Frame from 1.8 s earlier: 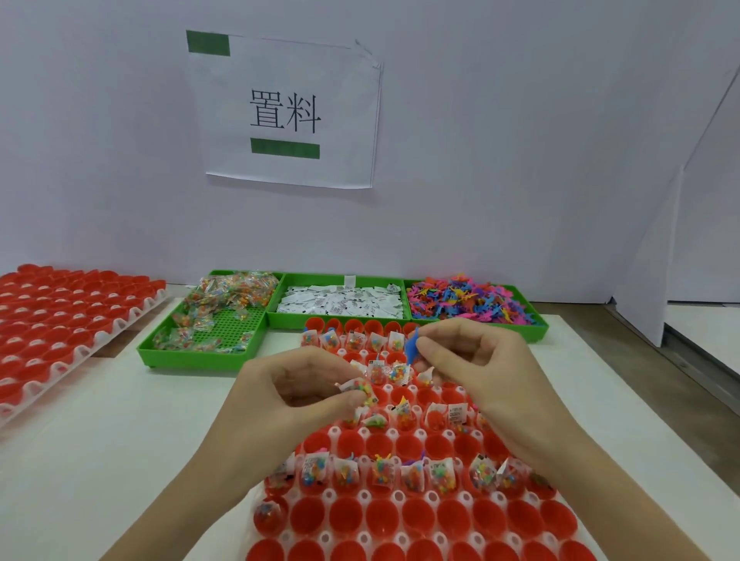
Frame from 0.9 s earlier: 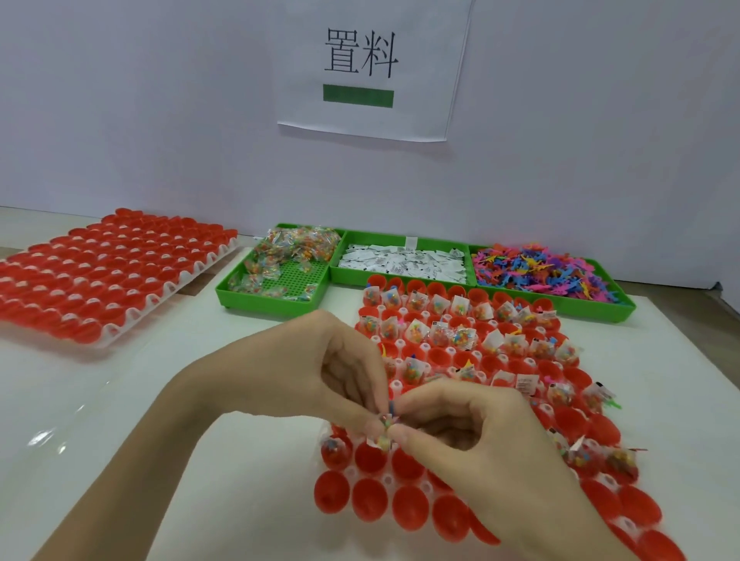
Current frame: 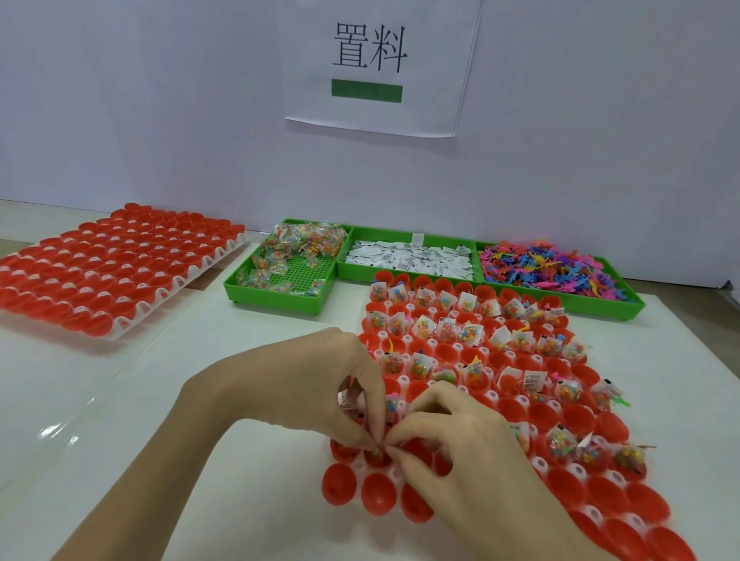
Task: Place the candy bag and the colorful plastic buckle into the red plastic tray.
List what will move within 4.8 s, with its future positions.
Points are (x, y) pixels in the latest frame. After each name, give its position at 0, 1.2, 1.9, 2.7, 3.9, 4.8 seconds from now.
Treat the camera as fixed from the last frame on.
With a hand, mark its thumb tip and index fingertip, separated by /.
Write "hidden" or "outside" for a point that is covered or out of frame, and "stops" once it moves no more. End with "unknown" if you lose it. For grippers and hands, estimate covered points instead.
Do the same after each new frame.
small clear candy bag: hidden hidden (338, 257) (401, 309) (387, 304) (390, 300)
left hand: (388, 441)/(395, 432) (288, 280)/(271, 290) (344, 262)/(339, 260) (407, 317)/(401, 299) (399, 314)/(394, 298) (394, 311)/(388, 296)
right hand: (383, 457)/(374, 454) (555, 302)/(527, 348) (571, 296)/(540, 337) (474, 248)/(471, 251) (455, 255)/(460, 258) (458, 241)/(459, 243)

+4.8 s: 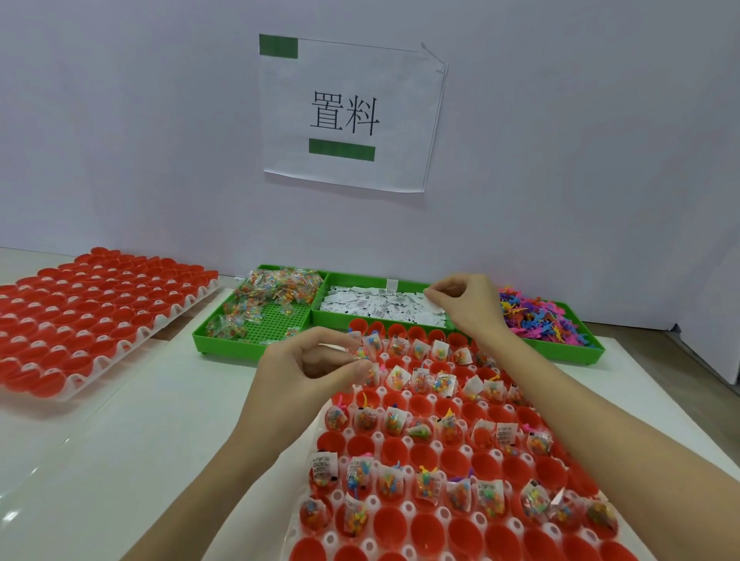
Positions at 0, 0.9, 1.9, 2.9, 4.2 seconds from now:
small clear candy bag: (363, 355) (405, 390) (370, 362) (431, 411) (407, 478)
small white paper packet: (430, 291) (408, 389) (369, 360) (429, 407) (407, 469)
blue plastic buckle: hidden hidden hidden (438, 388) (421, 458)
left hand: (367, 367)/(361, 351) (411, 405)/(401, 388) (380, 375)/(366, 366) (429, 421)/(430, 394) (394, 470)/(410, 449)
right hand: (429, 290)/(431, 292) (426, 394)/(418, 385) (464, 325)/(473, 321) (444, 402)/(434, 397) (412, 485)/(409, 471)

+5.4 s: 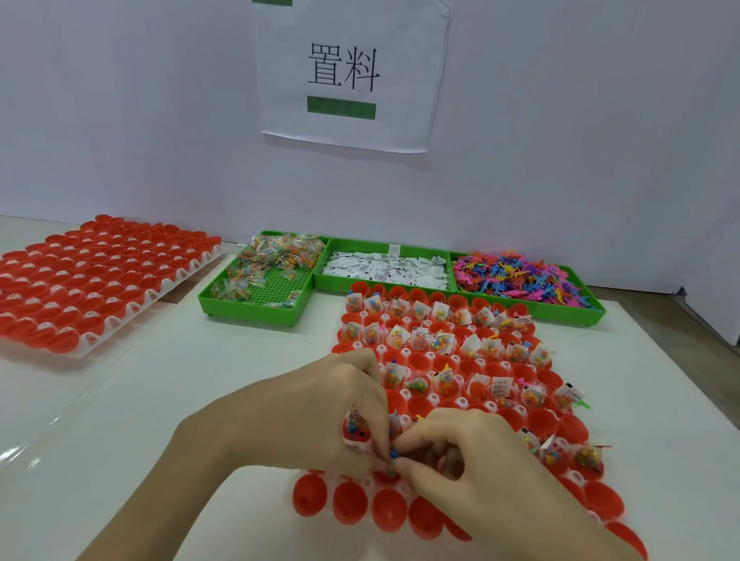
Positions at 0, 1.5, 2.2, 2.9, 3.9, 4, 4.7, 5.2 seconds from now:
small clear candy bag: hidden hidden hidden hidden (397, 312) (394, 313) (378, 311) (378, 312)
right hand: (393, 462)/(380, 453) (461, 382)/(440, 348) (485, 346)/(486, 302) (480, 344)/(489, 308) (515, 338)/(522, 298) (509, 338)/(513, 305) (436, 265)/(429, 263) (430, 285)/(435, 277)

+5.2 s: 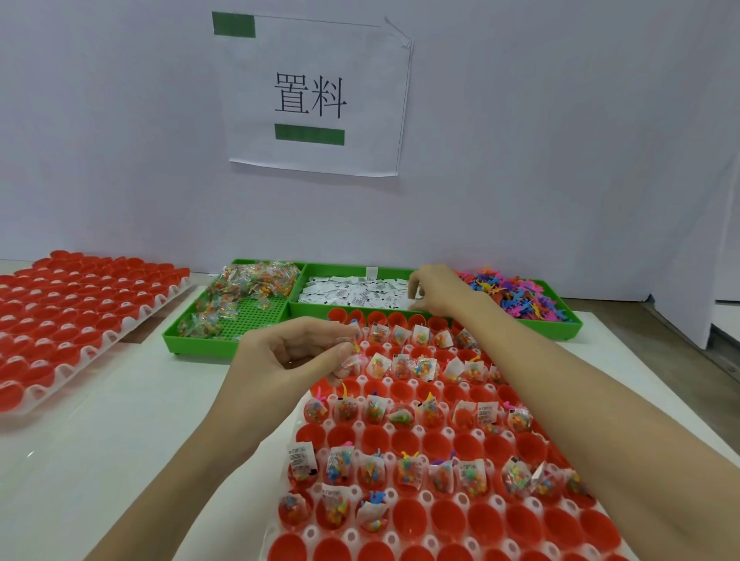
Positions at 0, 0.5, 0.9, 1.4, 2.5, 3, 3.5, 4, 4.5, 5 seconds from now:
small clear candy bag: (354, 346) (355, 354) (355, 351) (390, 390) (413, 401) (392, 383) (387, 374) (382, 373) (392, 385) (415, 414)
small white paper packet: hidden (406, 278) (412, 278) (416, 384) (407, 395) (386, 379) (379, 370) (374, 369) (387, 377) (411, 408)
pink plastic buckle: hidden hidden hidden hidden hidden hidden hidden hidden (444, 345) (414, 390)
left hand: (350, 351)/(357, 331) (350, 357)/(357, 338) (351, 358)/(354, 333) (386, 388)/(390, 372) (407, 406)/(405, 393) (388, 393)/(389, 384) (381, 384)/(380, 374) (378, 382)/(376, 374) (389, 392)/(391, 374) (411, 415)/(405, 393)
right hand: (410, 307)/(413, 298) (408, 278)/(412, 281) (412, 275)/(414, 281) (427, 390)/(418, 393) (445, 391)/(420, 400) (504, 305)/(501, 300) (491, 309)/(495, 307) (498, 302)/(497, 303) (443, 347)/(441, 342) (423, 401)/(414, 395)

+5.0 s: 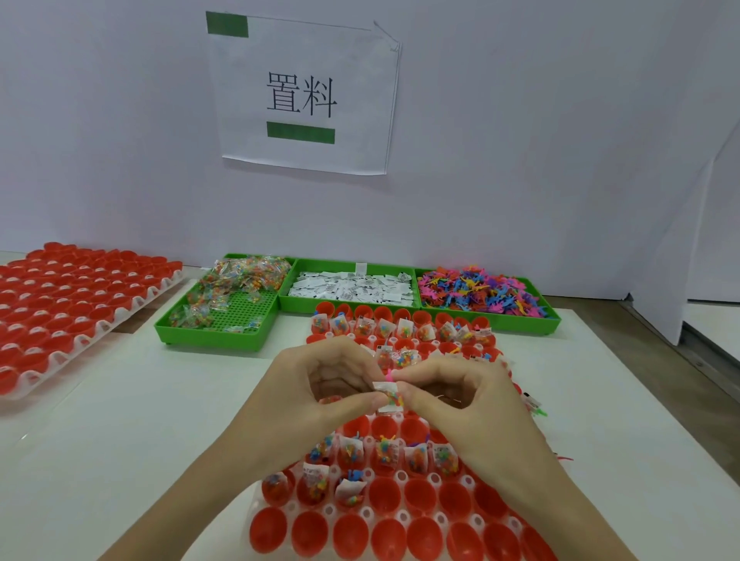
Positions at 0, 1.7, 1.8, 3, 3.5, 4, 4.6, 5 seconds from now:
small clear candy bag: (390, 398) hidden hidden hidden hidden (386, 497) stops
small white paper packet: (386, 392) hidden hidden hidden hidden (387, 493) stops
pink plastic buckle: (390, 376) hidden hidden hidden hidden hidden (391, 482) (391, 482)

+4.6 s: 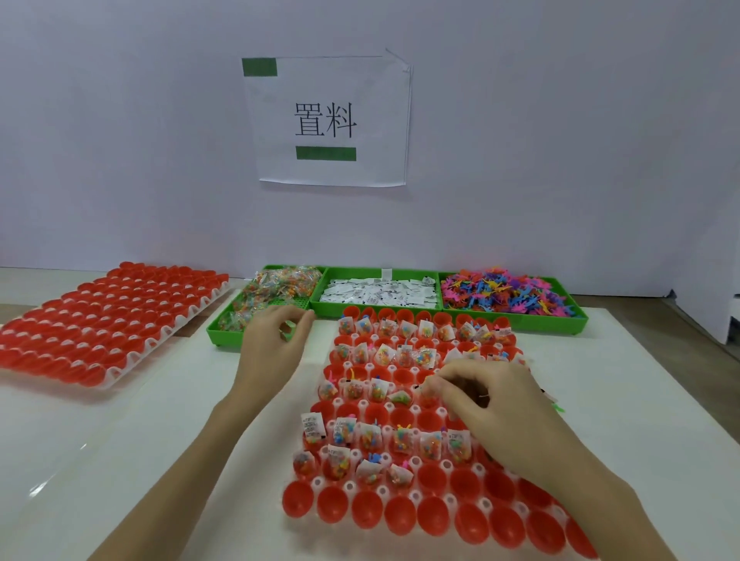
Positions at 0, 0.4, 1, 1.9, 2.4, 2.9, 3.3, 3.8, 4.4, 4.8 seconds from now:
small clear candy bag: hidden hidden hidden (352, 334) (352, 342) (346, 345) (344, 344) (345, 341) (362, 344) (388, 367)
small white paper packet: hidden hidden hidden hidden hidden hidden hidden hidden (395, 313) (391, 362)
left hand: (310, 313)/(314, 319) (280, 324)/(291, 320) (272, 314)/(286, 306) (348, 336)/(359, 328) (347, 344)/(349, 337) (344, 346)/(344, 342) (342, 345)/(343, 342) (342, 342)/(339, 340) (358, 343)/(354, 345) (382, 368)/(373, 361)
right hand: (429, 380)/(427, 401) (432, 377)/(430, 399) (431, 378)/(429, 399) (453, 359)/(451, 383) (423, 343)/(414, 341) (425, 277)/(426, 278) (410, 304)/(414, 301) (414, 288)/(414, 291) (400, 310)/(401, 307) (400, 367)/(396, 364)

